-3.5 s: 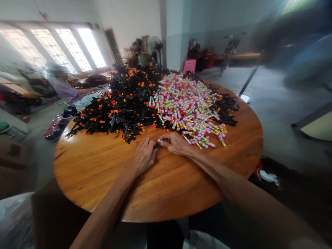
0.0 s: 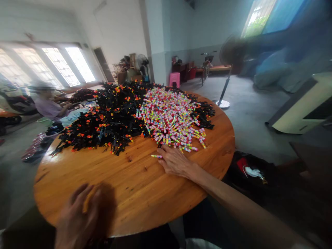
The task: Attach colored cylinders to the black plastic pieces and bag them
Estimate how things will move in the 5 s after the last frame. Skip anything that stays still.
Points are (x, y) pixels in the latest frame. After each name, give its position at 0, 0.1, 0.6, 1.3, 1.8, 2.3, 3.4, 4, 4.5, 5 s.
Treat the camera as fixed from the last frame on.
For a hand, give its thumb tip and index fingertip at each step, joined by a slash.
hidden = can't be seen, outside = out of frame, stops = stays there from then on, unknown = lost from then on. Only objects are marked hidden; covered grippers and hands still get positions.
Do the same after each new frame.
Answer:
black plastic toy gun: (160, 144) (160, 144) (160, 144) (160, 140) (129, 166) (132, 168) (132, 165) (135, 167) (138, 168) (140, 170)
colorful candy cylinder: (157, 156) (157, 158) hidden hidden hidden hidden (145, 166) (144, 163) (144, 165) (144, 168)
left hand: (107, 191)/(107, 184) (122, 182)/(122, 176) (153, 148)/(152, 146) (164, 133)/(161, 138) (126, 162)/(125, 176) (136, 181)/(143, 172) (135, 166)/(136, 165) (136, 170)/(138, 168) (138, 171)/(140, 171) (139, 173)/(142, 174)
right hand: (161, 158)/(159, 153) (164, 159)/(161, 158) (177, 173)/(172, 165) (175, 175)/(170, 167) (174, 171)/(171, 166) (143, 158)/(143, 158) (145, 165)/(146, 167) (143, 164)/(141, 167) (142, 167)/(140, 169) (144, 169)/(141, 172)

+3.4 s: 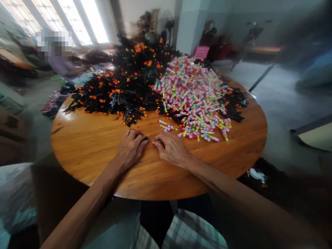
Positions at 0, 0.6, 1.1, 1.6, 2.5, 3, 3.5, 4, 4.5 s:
black plastic toy gun: (142, 138) (145, 141) (147, 143) (149, 145) hidden hidden hidden hidden hidden
black plastic toy gun: hidden hidden hidden hidden (130, 117) (130, 119) (145, 136) (148, 141) (150, 137)
colorful candy cylinder: hidden hidden hidden hidden hidden hidden hidden (157, 130) (159, 142)
left hand: (146, 140)/(146, 139) (146, 144)/(149, 143) (149, 146)/(151, 146) (149, 148)/(152, 150) unknown
right hand: (157, 142)/(157, 144) (155, 141)/(152, 142) (154, 143)/(151, 144) (155, 146)/(151, 148) (165, 129)/(165, 132) (162, 132)/(159, 131) (156, 143)/(158, 144) (163, 136)/(157, 133) (163, 144)/(160, 142)

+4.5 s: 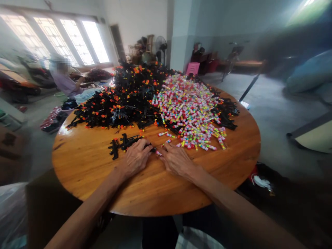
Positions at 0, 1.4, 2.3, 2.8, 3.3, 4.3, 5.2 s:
black plastic toy gun: (150, 149) (152, 151) (152, 150) (114, 138) (31, 215) hidden hidden
colorful candy cylinder: (159, 154) (161, 151) (159, 152) (96, 125) (39, 187) hidden hidden
black plastic toy gun: (134, 140) (134, 140) (134, 140) (134, 140) (134, 140) (119, 153) (155, 154)
left hand: (149, 152)/(154, 149) (152, 153)/(156, 152) (151, 153)/(157, 152) (113, 133)/(115, 134) (40, 204)/(39, 205) (116, 145)/(114, 149) (154, 156)/(156, 155)
right hand: (163, 156)/(160, 153) (162, 153)/(160, 156) (161, 154)/(158, 157) (164, 148)/(165, 147) (166, 147)/(167, 144) (166, 156)/(162, 150) (164, 154)/(162, 153)

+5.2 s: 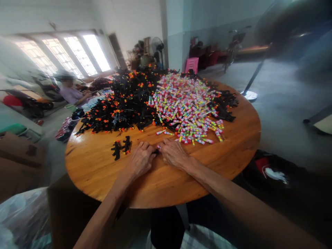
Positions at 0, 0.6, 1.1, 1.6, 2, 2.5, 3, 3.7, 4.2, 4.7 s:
black plastic toy gun: (154, 152) (153, 153) (152, 154) (153, 155) (153, 156) (109, 176) (62, 185) hidden hidden hidden
colorful candy cylinder: (160, 147) (160, 148) (161, 151) (160, 150) (161, 153) (121, 163) (79, 189) hidden hidden hidden
black plastic toy gun: (127, 145) (127, 145) (127, 145) (127, 145) (127, 145) (127, 145) (126, 145) (138, 146) (144, 149) (145, 150)
colorful candy cylinder: (161, 132) (161, 132) (161, 132) (161, 132) (161, 132) (159, 133) (152, 143) (153, 144) stops
left hand: (152, 154)/(155, 153) (154, 155)/(156, 155) (153, 156)/(156, 156) (154, 157)/(157, 156) (154, 159)/(157, 160) (114, 173)/(117, 170) (124, 144)/(121, 147) (137, 150)/(142, 147) (143, 151)/(147, 148) (144, 153)/(146, 151)
right hand: (163, 152)/(161, 150) (159, 150)/(157, 154) (160, 152)/(156, 154) (159, 152)/(155, 153) (162, 156)/(157, 158) (163, 140)/(161, 141) (157, 145)/(154, 145) (156, 148)/(155, 147) (152, 146)/(151, 148) (153, 147)/(151, 149)

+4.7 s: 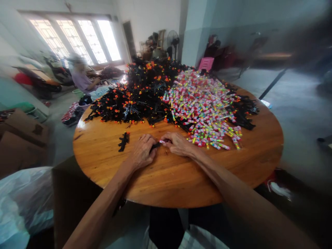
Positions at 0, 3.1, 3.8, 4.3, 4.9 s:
black plastic toy gun: (123, 142) (123, 142) (152, 153) (146, 154) (152, 143)
left hand: (154, 148)/(156, 147) (110, 194)/(114, 187) (143, 154)/(150, 147) (144, 146)/(134, 158) (149, 148)/(152, 143)
right hand: (164, 144)/(161, 146) (166, 146)/(167, 146) (175, 154)/(166, 146) unknown

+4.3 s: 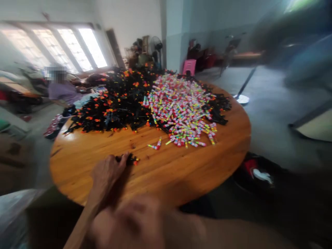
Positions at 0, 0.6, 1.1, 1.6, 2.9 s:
black plastic toy gun: (130, 160) (135, 149) (139, 162) (141, 164) (145, 155)
colorful candy cylinder: (154, 147) (152, 145) (157, 148) (155, 154) (153, 152)
left hand: (127, 153)/(118, 166) (132, 154)/(135, 149) (138, 167)/(144, 156) (138, 166)/(144, 164) (145, 159)/(149, 156)

